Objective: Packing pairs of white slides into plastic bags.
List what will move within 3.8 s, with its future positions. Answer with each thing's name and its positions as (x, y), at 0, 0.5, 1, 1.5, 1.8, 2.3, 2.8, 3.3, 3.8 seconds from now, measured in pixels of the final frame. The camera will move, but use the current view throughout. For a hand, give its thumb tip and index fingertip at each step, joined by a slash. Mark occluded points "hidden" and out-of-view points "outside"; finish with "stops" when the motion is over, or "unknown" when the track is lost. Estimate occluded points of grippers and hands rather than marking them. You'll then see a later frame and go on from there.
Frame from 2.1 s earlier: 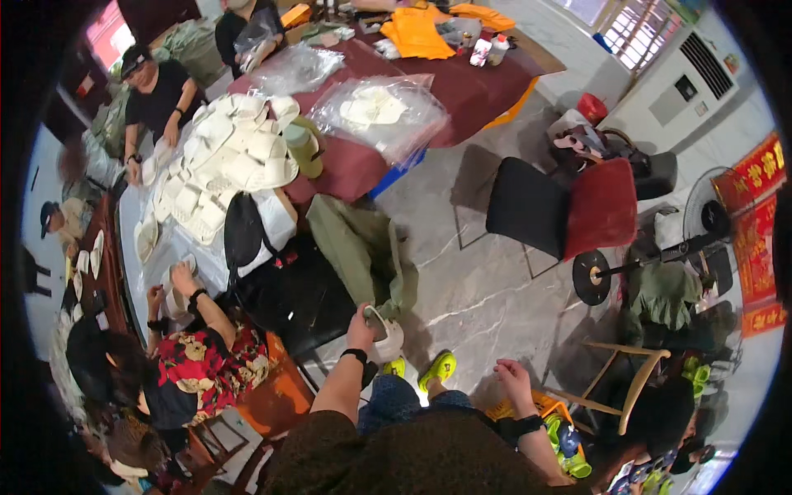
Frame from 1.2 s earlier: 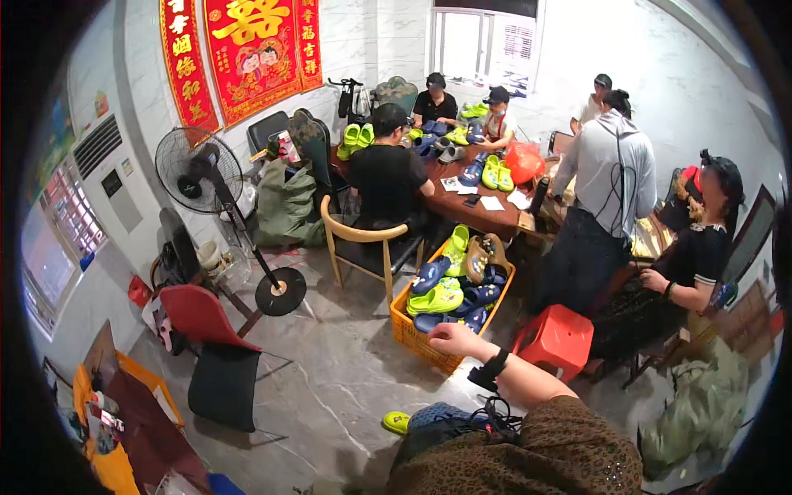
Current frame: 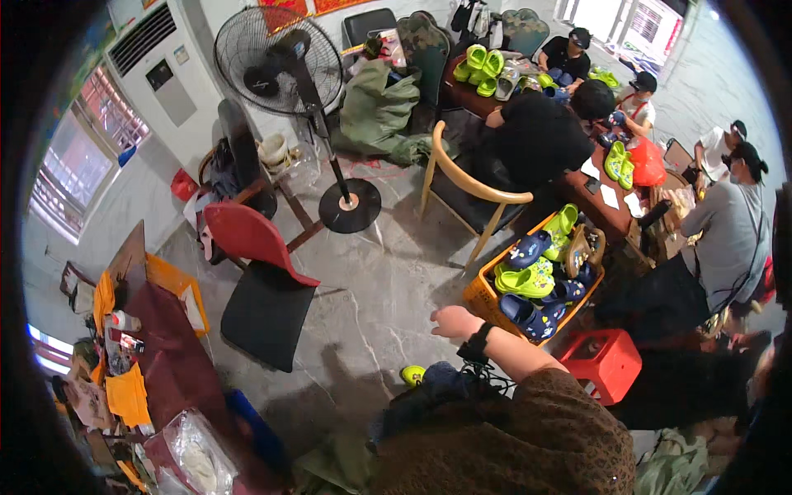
left hand: outside (311, 488)/(303, 486) (279, 457)/(274, 453) (295, 457)/(292, 455) (337, 474)/(338, 473) (437, 464)/(441, 460) (418, 461)/(426, 456) (413, 448)/(418, 440) (375, 492)/outside
right hand: (433, 336)/(434, 324) (414, 345)/(420, 336) (424, 367)/(431, 361) (458, 367)/(464, 368) (433, 330)/(437, 330) (308, 345)/(310, 340) (289, 405)/(287, 400) (267, 445)/(266, 443) outside

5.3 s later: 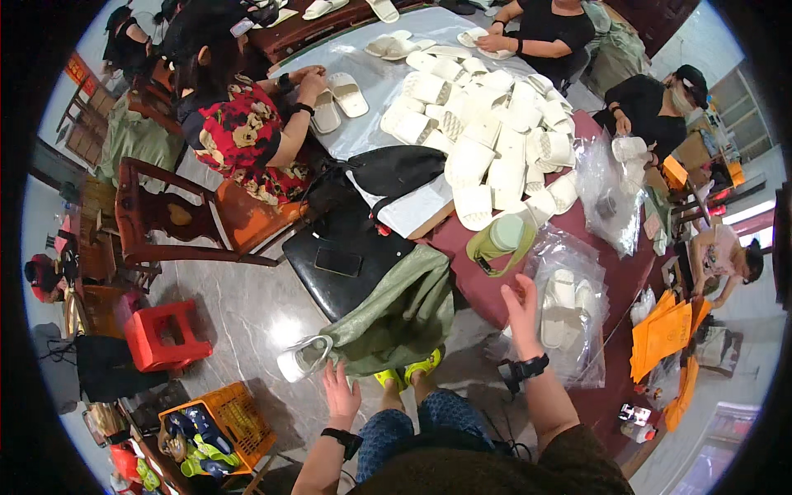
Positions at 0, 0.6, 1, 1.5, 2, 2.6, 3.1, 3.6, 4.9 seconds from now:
green water bottle with strap: (500, 243) (462, 238) (395, 245) (427, 270) (423, 268) (422, 271) (403, 263) (393, 260) hidden
green woven sack: (398, 312) (398, 312) (398, 312) (398, 312) (398, 312) (407, 328) (404, 322) (423, 308) (423, 308)
left hand: (354, 383)/(339, 361) (366, 391)/(358, 376) (387, 332)/(377, 312) (418, 317)/(410, 295) (415, 353)/(411, 336) (416, 283)/(411, 259) (388, 268)/(399, 247) (383, 288)/(378, 258) (361, 361)/(355, 354)
right hand: (503, 288)/(511, 278) (473, 211)/(466, 210) (419, 217)/(410, 219) (447, 255)/(442, 260) (450, 266)/(456, 254) (446, 273)/(450, 263) (439, 275)/(447, 264) (435, 315)/(436, 314) (436, 430)/(435, 430)

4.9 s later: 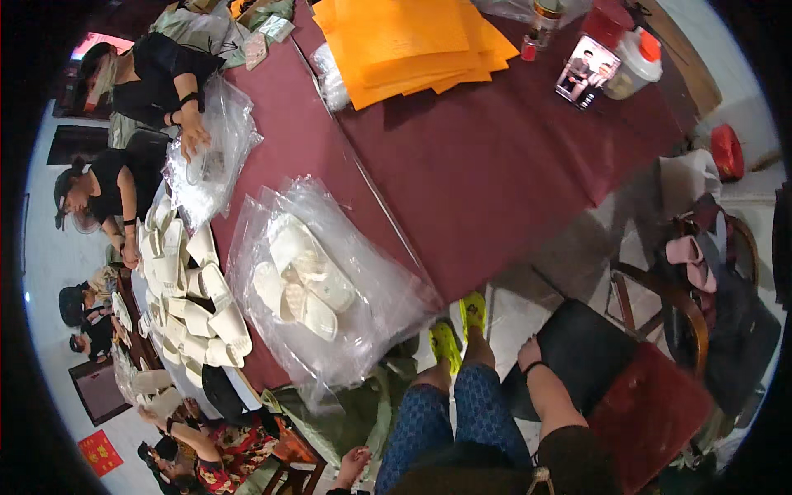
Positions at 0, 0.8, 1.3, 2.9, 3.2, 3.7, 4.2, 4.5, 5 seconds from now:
chair with red back and black seat: (619, 390) (597, 379) (630, 332) hidden hidden hidden hidden hidden (509, 440)
left hand: (367, 455)/(367, 452) (333, 430)/(338, 430) (387, 404)/(392, 404) (402, 380)/(400, 382) (362, 355)/(357, 355) (360, 348)/(358, 347) (339, 402)/(318, 391) (331, 390)/(316, 387) (332, 362)/(299, 343)
right hand: (517, 357)/(519, 353) (513, 346)/(516, 342) (511, 282)/(513, 277) unknown

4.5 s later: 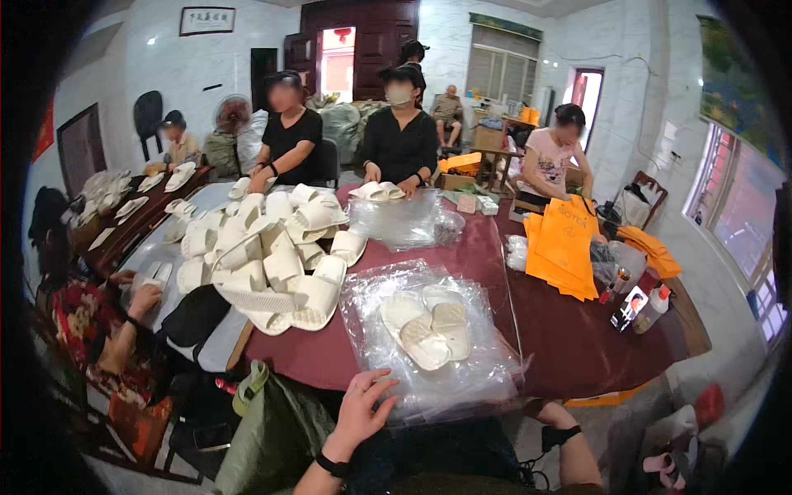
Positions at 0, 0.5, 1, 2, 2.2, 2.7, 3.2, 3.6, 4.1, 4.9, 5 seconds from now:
green woven sack: (275, 439) (275, 439) (275, 439) (275, 439) (275, 439) (281, 424) (276, 442) (301, 430) (347, 456) stops
bagged pair of white slides: (426, 327) (426, 327) (426, 327) (458, 369) (393, 371) (290, 453) (319, 468) hidden hidden hidden hidden
white slide: (257, 298) (257, 298) (257, 298) (257, 298) (257, 298) (257, 298) (257, 298) (257, 298) (257, 298) (292, 274) (330, 287)
white slide: hidden hidden hidden hidden hidden hidden hidden hidden hidden (314, 269) (376, 277)
left hand: (396, 399)/(395, 382) (400, 389)/(389, 354) (405, 384)/(388, 355) (411, 391)/(430, 375) (388, 419)/(382, 392) (273, 481)/(265, 454) (314, 476)/(305, 460) outside (323, 398)/(311, 379) (297, 305)/(310, 286) (322, 336)/(344, 320)
right hand: (528, 407)/(526, 399) (649, 335)/(646, 336) (488, 296)/(488, 282) (481, 398)/(464, 383) (441, 437)/(427, 434) (334, 423)/(333, 398) (344, 400)/(338, 395) (349, 398)/(346, 380) (424, 375)/(423, 349) (414, 366)/(422, 340) (413, 361)/(428, 322)

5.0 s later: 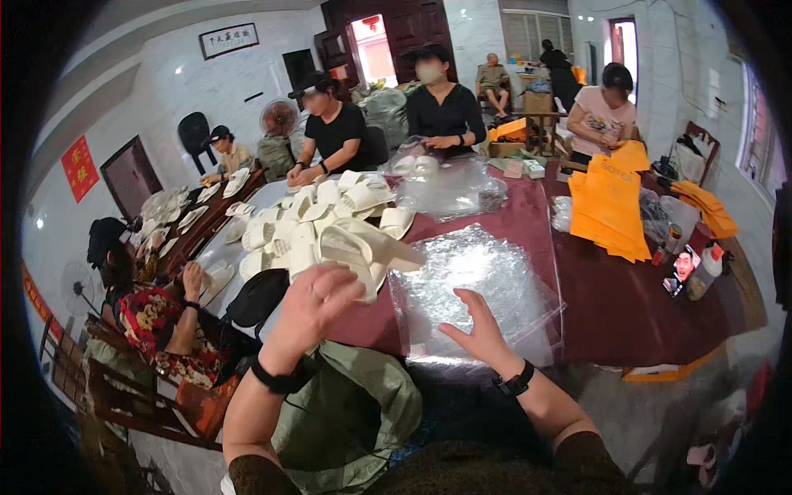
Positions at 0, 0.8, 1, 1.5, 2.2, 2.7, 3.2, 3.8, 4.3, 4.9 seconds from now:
white slide: (348, 260) (466, 285) (454, 300) (473, 328) (433, 312) (432, 308) (450, 310) (464, 306) (512, 317) (522, 321)
white slide: (386, 247) (508, 324) (509, 303) (485, 289) (482, 315) (478, 315) (490, 301) (500, 289) (542, 291) (554, 295)
left hand: (342, 303)/(357, 286) (447, 347)/(463, 344) (445, 338)/(460, 328) (467, 349)/(452, 312) (440, 354)/(403, 318) (419, 326)/(419, 322) (455, 335)/(437, 323) (469, 356)/(446, 324) (475, 359)/(472, 343) (459, 357)/(458, 343)
right hand: (442, 330)/(457, 292) (509, 311)/(525, 287) (516, 287)/(523, 269) (479, 285)/(493, 263) (486, 332)/(506, 301) (487, 328)/(503, 306) (457, 314)/(478, 304) (480, 291)/(491, 299) (521, 301)/(535, 308) (541, 306)/(550, 318)

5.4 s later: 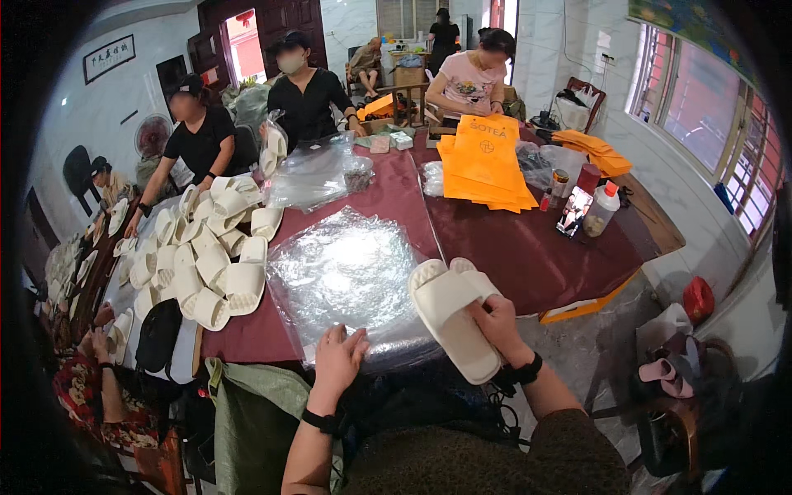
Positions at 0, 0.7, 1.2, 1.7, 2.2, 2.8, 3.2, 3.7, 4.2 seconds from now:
white slide: (453, 322) (412, 371) (396, 347) (333, 296) (334, 302) (336, 314) (322, 317) (305, 310) (215, 369)
white slide: (476, 287) (423, 325) (418, 300) (369, 275) (374, 289) (372, 300) (348, 297) (318, 292) (258, 387)
clear plastic bag: (346, 287) (349, 284) (346, 290) (353, 290) (352, 299) (353, 306) (339, 309) (317, 306) (246, 391)
left hand: (365, 346)/(361, 333) (351, 326)/(357, 326) (388, 346)/(393, 326) (368, 372)/(368, 349) (338, 349)/(307, 333) (325, 347)/(321, 327) (295, 339)/(310, 324) (326, 362)/(321, 345) (232, 439)/(211, 399)
right hand: (468, 302)/(477, 311) (417, 354)/(435, 352) (402, 327)/(415, 325) (347, 299)/(357, 280) (388, 320)/(394, 308) (381, 305)/(386, 301) (362, 313)/(364, 312) (349, 351)/(351, 348) (386, 322)/(387, 296)

